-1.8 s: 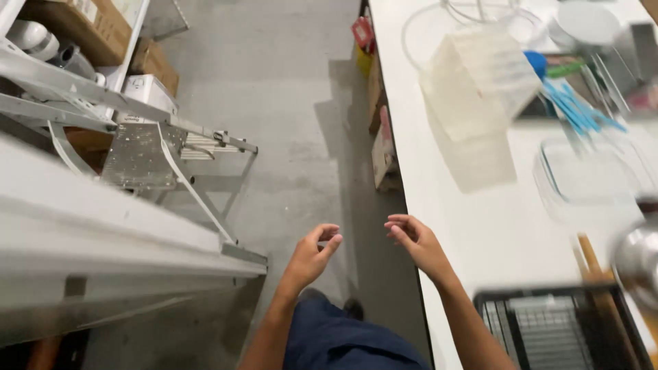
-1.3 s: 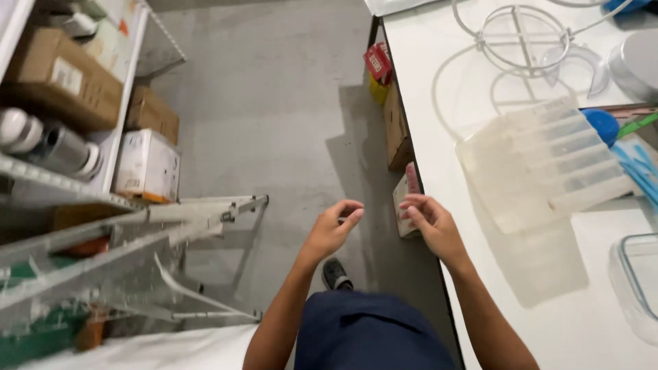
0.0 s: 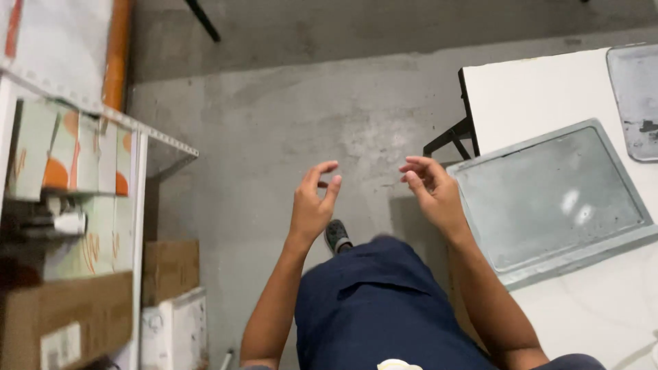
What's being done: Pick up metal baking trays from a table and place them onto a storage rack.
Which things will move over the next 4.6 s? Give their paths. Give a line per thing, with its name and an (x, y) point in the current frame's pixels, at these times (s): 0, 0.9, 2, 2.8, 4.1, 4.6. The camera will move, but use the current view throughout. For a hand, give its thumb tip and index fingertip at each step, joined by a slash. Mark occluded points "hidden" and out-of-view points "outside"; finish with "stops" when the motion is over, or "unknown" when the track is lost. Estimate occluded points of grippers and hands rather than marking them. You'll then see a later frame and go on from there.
large metal baking tray with black scuffs: (636, 103) (636, 103) (636, 103) outside (425, 47) (278, 113)
left hand: (341, 175)/(340, 163) outside outside outside outside (408, 50)/(414, 62)
right hand: (411, 173)/(408, 158) outside outside outside outside (235, 48)/(253, 54)

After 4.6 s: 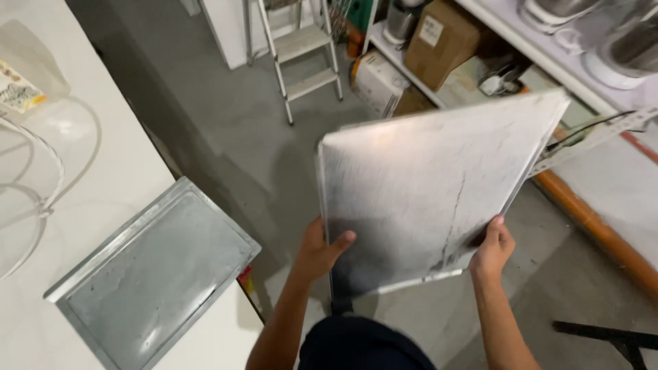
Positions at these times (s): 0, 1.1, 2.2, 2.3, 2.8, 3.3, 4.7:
large metal baking tray with black scuffs: (427, 190) (191, 31) outside outside outside outside outside
left hand: (355, 230)/(344, 233) (187, 87)/(204, 101) outside outside outside outside outside
right hand: (501, 215)/(485, 224) (244, 5)/(245, 11) outside outside outside outside outside

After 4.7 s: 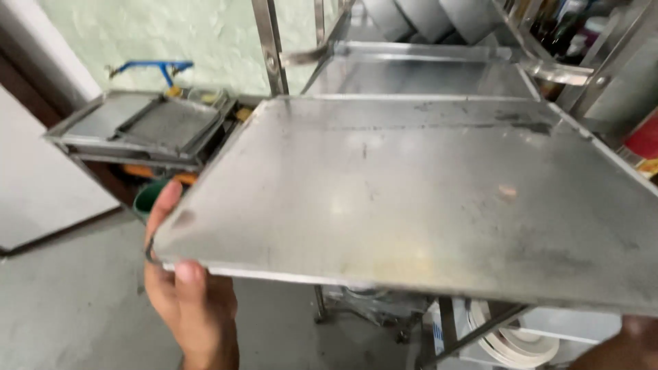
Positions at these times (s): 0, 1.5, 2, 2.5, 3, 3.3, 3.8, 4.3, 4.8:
large metal baking tray with black scuffs: (411, 185) (354, 183) (400, 112) (411, 114) (389, 130) hidden hidden hidden hidden
right hand: outside/(655, 220) (542, 133)/(533, 119) (515, 207)/(556, 145) (523, 217)/(542, 200) (381, 308)/(364, 285) (317, 350)/(290, 335) outside unknown

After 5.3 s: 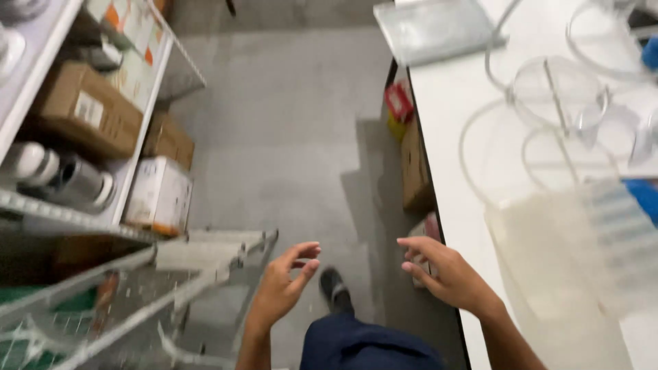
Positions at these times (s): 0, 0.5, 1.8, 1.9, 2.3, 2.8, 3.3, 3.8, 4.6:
left hand: (318, 263)/(318, 244) (296, 70)/(298, 62) outside outside outside outside outside outside outside
right hand: (406, 266)/(400, 240) (358, 88)/(357, 73) outside outside outside outside outside outside (560, 16)/(562, 19)

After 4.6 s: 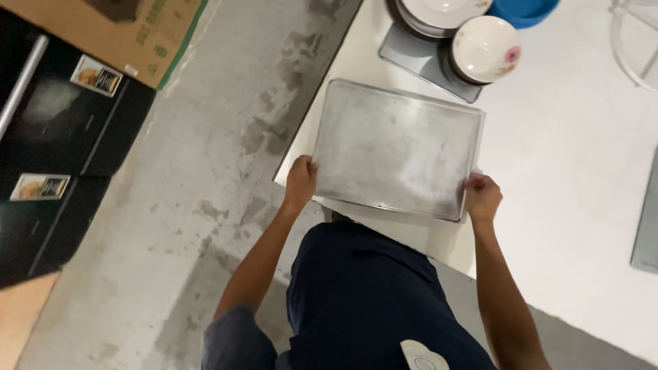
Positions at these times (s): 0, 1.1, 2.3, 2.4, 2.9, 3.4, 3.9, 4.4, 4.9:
shiny silver baking tray: (399, 150) (506, 143) outside outside (557, 252) (456, 202) (451, 201) (573, 237) outside
pale grey deep-rimmed baking tray: hidden (400, 152) (507, 230) (497, 217) (543, 159) stops
left hand: (318, 163)/(314, 163) (341, 158)/(320, 147) (437, 243)/(448, 247) (422, 226)/(432, 231) (394, 201)/(397, 195) (394, 200)/(394, 198) (384, 207)/(381, 204) (484, 202)/(474, 209) outside
right hand: (465, 183)/(469, 176) (507, 183)/(488, 189) outside/(626, 323) outside/(619, 326) (598, 300)/(570, 297) (536, 190)/(538, 191) (536, 213)/(541, 204) (646, 319)/(605, 325) outside

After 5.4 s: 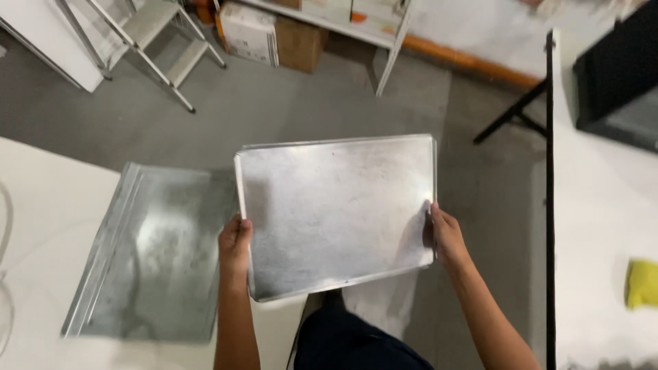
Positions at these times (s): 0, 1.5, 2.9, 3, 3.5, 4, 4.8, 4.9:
shiny silver baking tray: (337, 214) (127, 15) outside outside outside outside outside outside
left hand: (249, 219)/(253, 218) (122, 66)/(130, 70) outside outside outside outside outside outside
right hand: (433, 208)/(422, 216) outside outside outside outside outside outside outside

